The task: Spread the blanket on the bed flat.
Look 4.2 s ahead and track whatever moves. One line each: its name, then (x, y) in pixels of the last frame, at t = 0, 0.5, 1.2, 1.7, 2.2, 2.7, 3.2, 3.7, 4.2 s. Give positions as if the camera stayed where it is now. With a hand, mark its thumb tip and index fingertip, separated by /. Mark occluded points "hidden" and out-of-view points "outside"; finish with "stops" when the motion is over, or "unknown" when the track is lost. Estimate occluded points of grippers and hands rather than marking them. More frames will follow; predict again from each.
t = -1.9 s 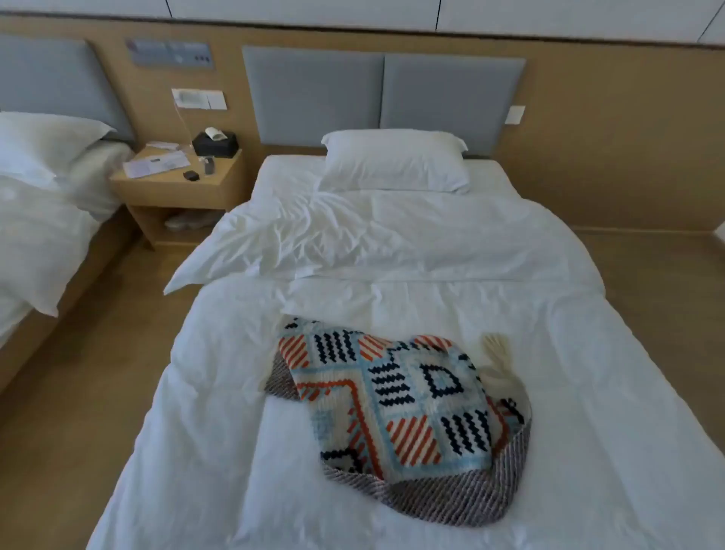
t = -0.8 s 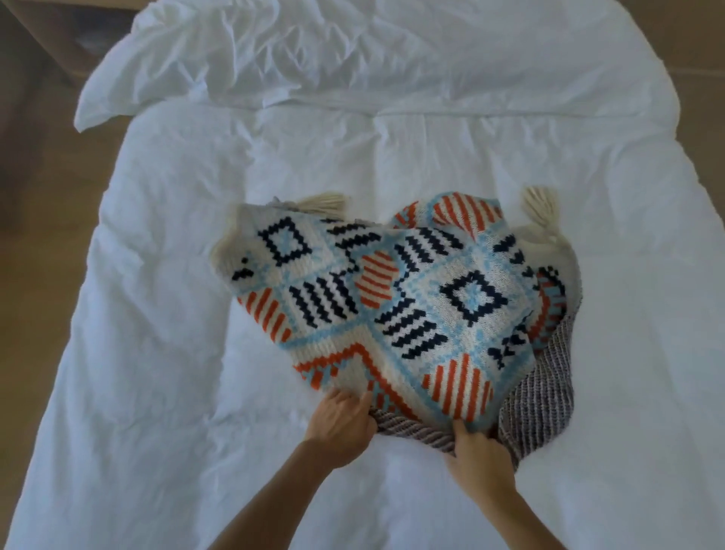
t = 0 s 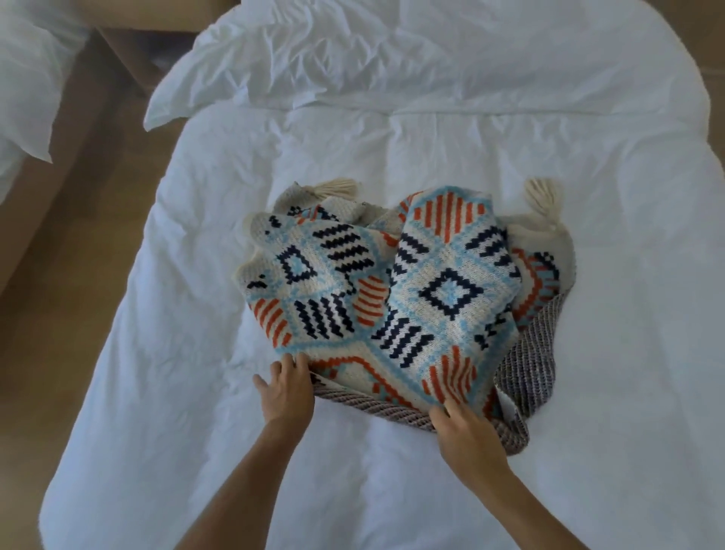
patterned knit blanket with tassels: (421, 308) (422, 314) (398, 315) (382, 326) (387, 329) (376, 337) (359, 339) (355, 352) (361, 354)
left hand: (306, 388)/(302, 367) (352, 421)/(351, 400) (273, 414)/(273, 382) (235, 374)/(237, 361) (283, 406)/(298, 386) (179, 425)/(190, 414) (132, 452)/(157, 432) outside/(132, 509) (142, 543)/(178, 499)
right hand: (446, 417)/(442, 426) (361, 440)/(356, 406) (364, 432)/(360, 417) (285, 459)/(282, 424) (281, 419)/(297, 459) (319, 463)/(316, 446) (319, 479)/(309, 458) (293, 546)/(277, 520) outside/(375, 534)

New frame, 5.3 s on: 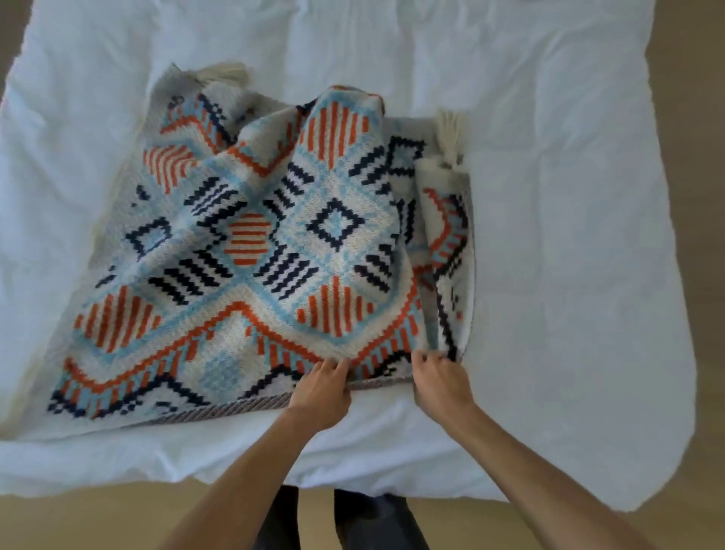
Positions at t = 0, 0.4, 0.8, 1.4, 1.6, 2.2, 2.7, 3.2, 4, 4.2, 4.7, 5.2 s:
patterned knit blanket with tassels: (289, 244) (299, 246) (311, 255) (324, 256) (329, 257) (353, 272) (357, 270) (340, 257) (310, 238) (333, 229) (348, 235) (362, 230)
left hand: (348, 383)/(350, 361) (345, 389)/(348, 366) (350, 392)/(354, 374) (401, 390)/(413, 365) (425, 392)/(432, 371) (465, 427)/(467, 411) (475, 389)/(467, 399) (424, 245)/(424, 221) (357, 201)/(349, 192) (427, 163)/(415, 159) (426, 203)/(416, 201) (414, 176)/(419, 147)
right hand: (437, 406)/(429, 378) (479, 342)/(473, 338) (482, 421)/(485, 401) (496, 433)/(492, 401) (515, 412)/(511, 387) (549, 434)/(544, 418) (529, 371)/(527, 375) (463, 263)/(459, 244) (430, 199)/(427, 185) (531, 182)/(539, 170) (511, 176)/(502, 158) (569, 142)/(588, 133)

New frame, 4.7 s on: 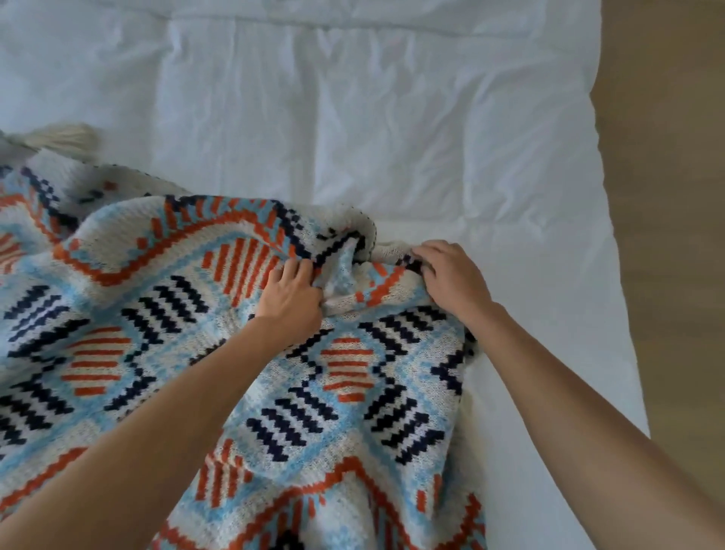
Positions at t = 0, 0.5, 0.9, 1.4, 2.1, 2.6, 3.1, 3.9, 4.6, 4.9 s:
patterned knit blanket with tassels: (215, 357) (221, 363) (238, 373) (231, 347) (225, 333) (254, 335) (281, 328) (318, 323) (353, 318) (340, 319)
left hand: (323, 301)/(317, 291) (305, 270)/(311, 232) (303, 238)/(299, 200) (335, 185)/(335, 125) (457, 354)/(446, 336) (469, 431)/(488, 395) (532, 454)/(508, 417) (557, 420)/(575, 385) (576, 354)/(594, 334) (559, 390)/(593, 369)
right hand: (426, 264)/(417, 239) (491, 228)/(512, 218) (446, 264)/(434, 219) (491, 180)/(488, 141) (476, 419)/(489, 399) (564, 503)/(573, 515) outside outside/(587, 536) outside outside

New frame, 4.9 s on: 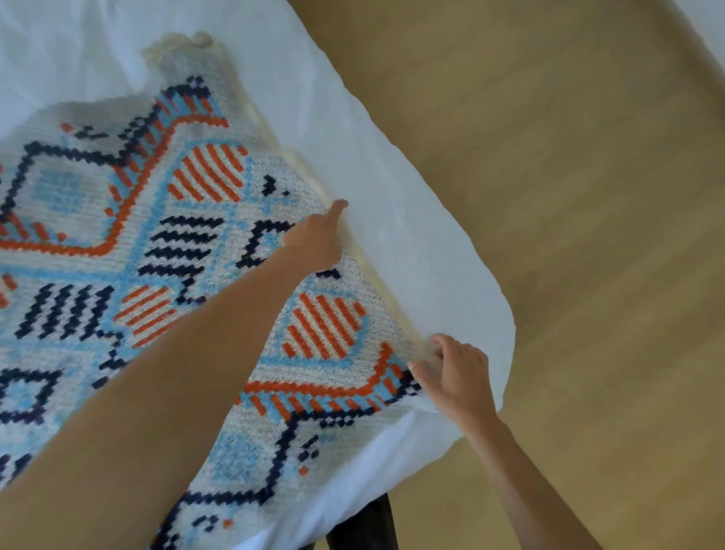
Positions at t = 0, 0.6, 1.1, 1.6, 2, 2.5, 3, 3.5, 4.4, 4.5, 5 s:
patterned knit blanket with tassels: (142, 306) (138, 312) (71, 380) (71, 380) (71, 380) outside (4, 410) outside (52, 388) stops
left hand: (323, 239)/(345, 203) (349, 245)/(346, 235) (268, 332)/(273, 329) (27, 468)/(30, 484) outside outside outside outside outside outside (168, 442)/(175, 413)
right hand: (410, 360)/(425, 346) (439, 357)/(451, 357) (345, 350)/(335, 315) (118, 394)/(126, 391) outside outside outside outside outside (3, 470)/(25, 461) (285, 408)/(287, 400)

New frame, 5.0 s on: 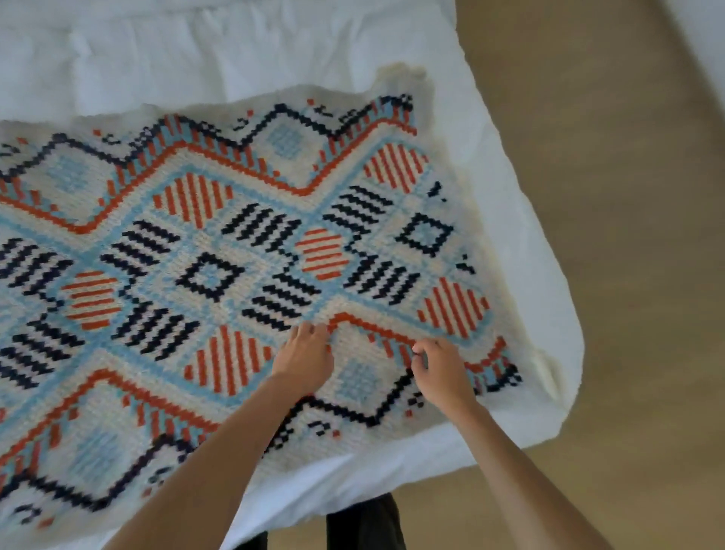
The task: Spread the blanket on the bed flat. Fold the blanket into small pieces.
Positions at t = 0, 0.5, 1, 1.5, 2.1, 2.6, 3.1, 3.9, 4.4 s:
patterned knit blanket with tassels: (215, 278) (273, 273) (264, 278) (212, 285) (133, 311) (112, 318) (87, 319) (61, 329) (70, 331)
left hand: (323, 345)/(325, 328) (439, 369)/(439, 344) (452, 342)/(444, 345) (355, 292)/(354, 295) (106, 334)/(112, 345) (27, 356)/(34, 367) outside outside outside
right hand: (417, 352)/(414, 349) (526, 369)/(536, 357) (477, 379)/(480, 374) (342, 432)/(349, 434) (129, 502)/(144, 487) (32, 527)/(47, 507) outside outside outside

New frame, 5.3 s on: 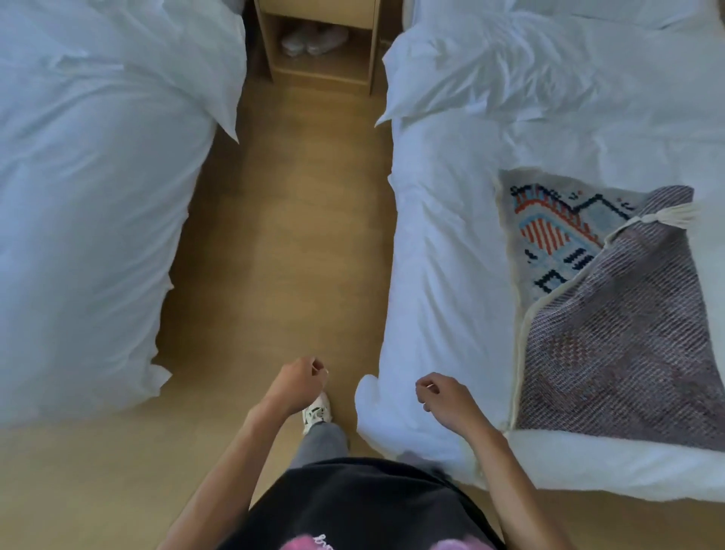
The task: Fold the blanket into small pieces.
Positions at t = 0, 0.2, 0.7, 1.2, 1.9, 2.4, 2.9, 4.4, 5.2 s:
patterned knit blanket with tassels: (612, 312) (612, 312) (612, 312) (612, 312) (612, 312) (588, 309) (598, 296) (563, 336) (591, 310)
left hand: (322, 367)/(324, 371) (300, 350)/(301, 354) (348, 248)/(346, 251) (446, 169)/(444, 172) (514, 155)/(511, 161) (491, 180)/(500, 182) (480, 149)/(491, 155) (617, 225)/(636, 232) (516, 171)/(522, 173)
right hand: (419, 387)/(415, 392) (409, 360)/(404, 364) (450, 289)/(444, 295) (515, 240)/(507, 243) (519, 203)/(515, 209) (497, 231)/(506, 227) (511, 218)/(512, 218) (579, 275)/(588, 277) (536, 236)/(528, 240)

